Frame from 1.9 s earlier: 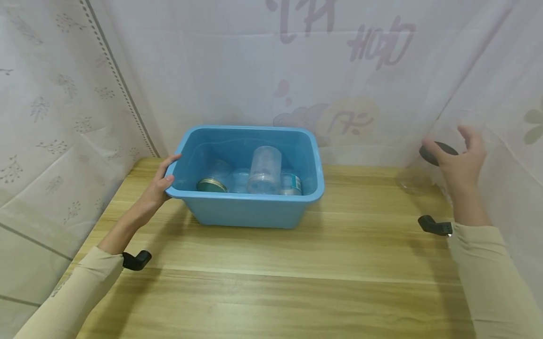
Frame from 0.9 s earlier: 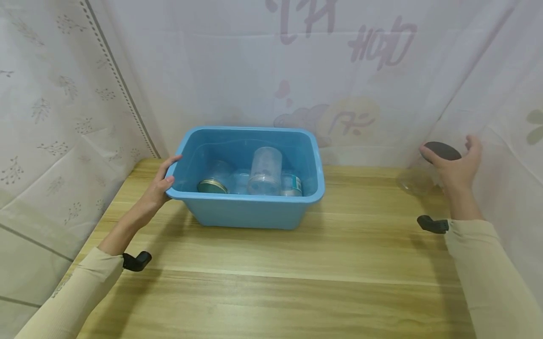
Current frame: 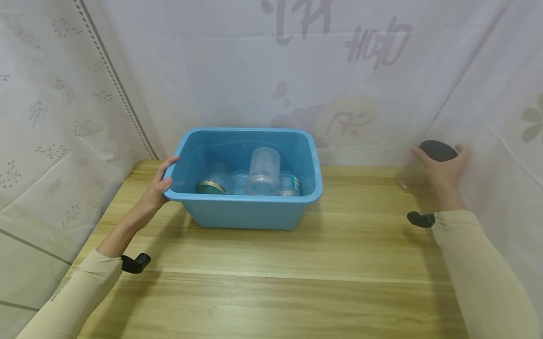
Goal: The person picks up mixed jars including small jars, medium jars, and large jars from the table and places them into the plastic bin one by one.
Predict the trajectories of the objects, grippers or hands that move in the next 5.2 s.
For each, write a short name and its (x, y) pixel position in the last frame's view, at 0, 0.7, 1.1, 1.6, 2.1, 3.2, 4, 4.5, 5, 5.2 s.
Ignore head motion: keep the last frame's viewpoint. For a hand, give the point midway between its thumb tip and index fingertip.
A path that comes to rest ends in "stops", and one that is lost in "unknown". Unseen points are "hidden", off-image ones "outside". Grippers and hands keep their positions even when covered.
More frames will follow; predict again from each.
large clear jar with black lid: (422, 169) (421, 168) (420, 168) (421, 168) (421, 168) (414, 162) (407, 154) (398, 151) (392, 148) (392, 147)
right hand: (447, 145) (444, 147) (444, 147) (445, 147) (444, 148) (436, 143) (426, 136) (416, 134) (409, 130) (408, 130)

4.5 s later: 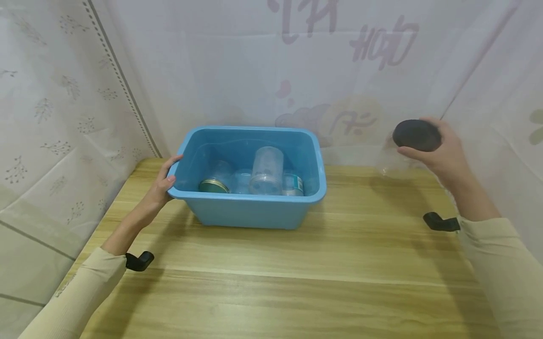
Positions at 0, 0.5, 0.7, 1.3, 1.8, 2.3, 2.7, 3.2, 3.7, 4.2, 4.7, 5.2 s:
large clear jar with black lid: (403, 152) (397, 149) (397, 148) (391, 143) (384, 135) (373, 125) (369, 120) (361, 113) (350, 111) (333, 119) (316, 127) (303, 135)
right hand: (421, 135) (415, 131) (413, 130) (409, 126) (402, 116) (391, 110) (384, 106) (371, 106) (355, 111) (337, 123) (319, 142) (306, 156)

